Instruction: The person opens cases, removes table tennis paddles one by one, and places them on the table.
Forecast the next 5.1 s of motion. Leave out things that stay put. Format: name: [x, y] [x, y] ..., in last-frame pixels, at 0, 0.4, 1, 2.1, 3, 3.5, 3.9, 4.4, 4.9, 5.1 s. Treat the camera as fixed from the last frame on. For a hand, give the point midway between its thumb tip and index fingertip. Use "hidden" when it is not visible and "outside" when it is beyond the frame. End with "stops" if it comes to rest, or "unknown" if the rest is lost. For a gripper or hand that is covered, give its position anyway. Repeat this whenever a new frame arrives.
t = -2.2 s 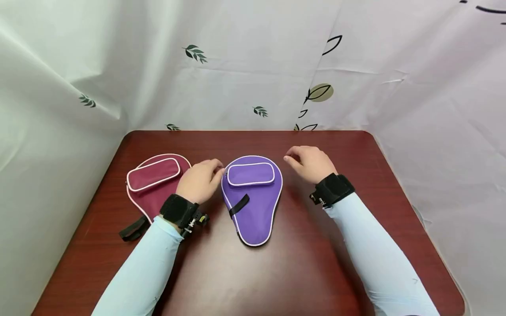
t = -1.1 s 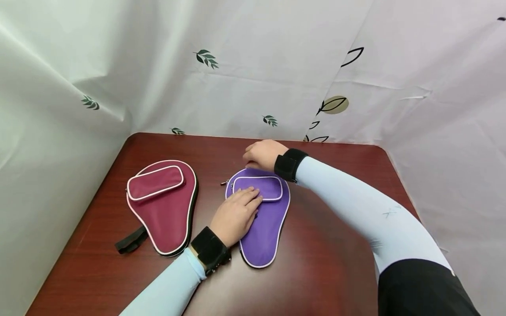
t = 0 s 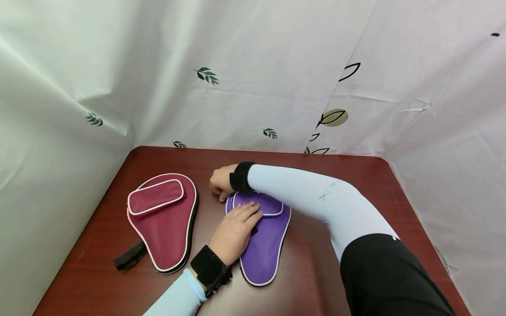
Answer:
left hand: [259, 221] [259, 221] [259, 220] [261, 212] [258, 205] stops
right hand: [223, 199] [223, 193] [226, 191] [238, 183] [253, 180] [261, 179] [269, 180] [275, 180] [282, 184] [285, 186]

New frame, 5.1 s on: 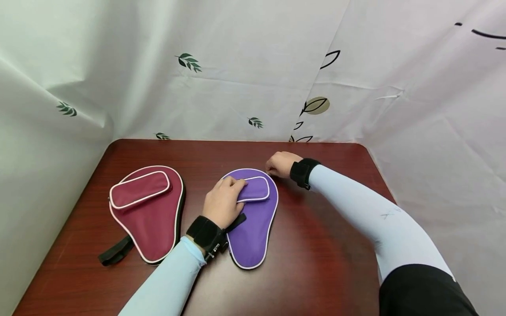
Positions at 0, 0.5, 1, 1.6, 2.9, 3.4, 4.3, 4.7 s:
right hand: [271, 175] [276, 180] [279, 184] [283, 191] [283, 209] [280, 218] [275, 238] [275, 251]

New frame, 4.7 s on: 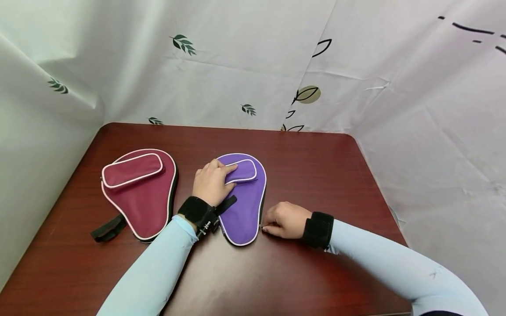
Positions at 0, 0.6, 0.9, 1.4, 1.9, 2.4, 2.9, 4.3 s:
purple zippered paddle case: [241, 196] [241, 195] [240, 195] [241, 195] [241, 193] [241, 193] [241, 194] [233, 181]
left hand: [236, 176] [236, 176] [236, 176] [236, 176] [236, 176] [236, 176] [236, 178] [245, 195]
right hand: [265, 232] [265, 250] [258, 258] [246, 259] [242, 256] [255, 213] [271, 182] [250, 176]

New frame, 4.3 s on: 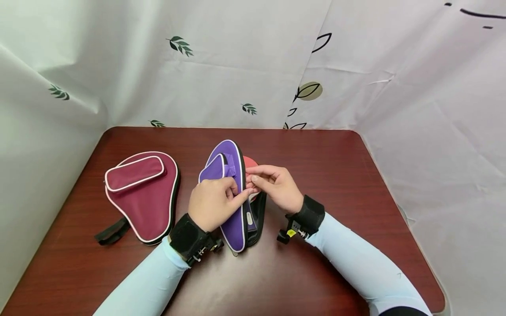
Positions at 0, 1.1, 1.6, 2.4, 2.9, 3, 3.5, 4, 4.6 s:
purple zippered paddle case: [232, 183] [201, 203] [196, 205] stops
red table tennis paddle with purple handle: [251, 163] [251, 163] [251, 163] [237, 181] [237, 180] [237, 180] [238, 179] [239, 178] [249, 175]
left hand: [244, 196] [191, 214] [169, 226] [164, 230] stops
right hand: [249, 176] [252, 204] [247, 211] [248, 214] [248, 213] [248, 213] [251, 210] [254, 210] [264, 205]

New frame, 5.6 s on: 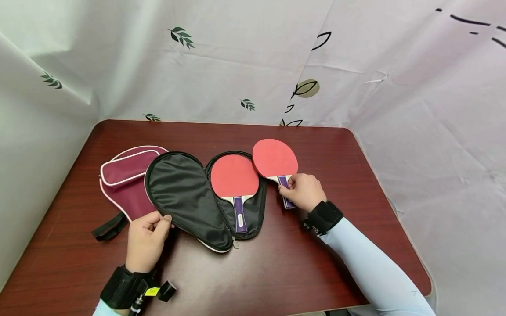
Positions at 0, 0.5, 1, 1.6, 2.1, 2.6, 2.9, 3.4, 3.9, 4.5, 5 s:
red table tennis paddle with purple handle: [276, 162] [290, 157] [304, 154] [317, 151] [329, 147] [340, 143] [346, 142] stops
right hand: [288, 190] [301, 185] [315, 181] [328, 177] [339, 172] [349, 167] [354, 165] stops

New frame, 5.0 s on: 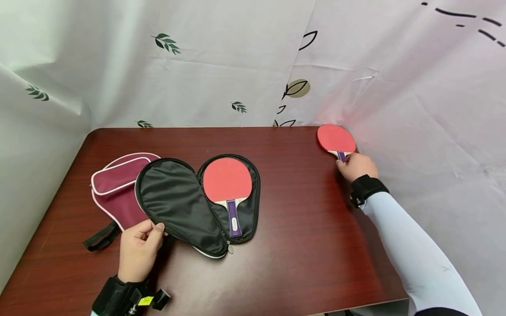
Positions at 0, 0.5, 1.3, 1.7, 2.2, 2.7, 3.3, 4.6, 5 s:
right hand: [347, 166] [329, 169] [304, 181] [294, 188] [283, 198] [268, 206] [250, 213] [238, 225] [245, 221]

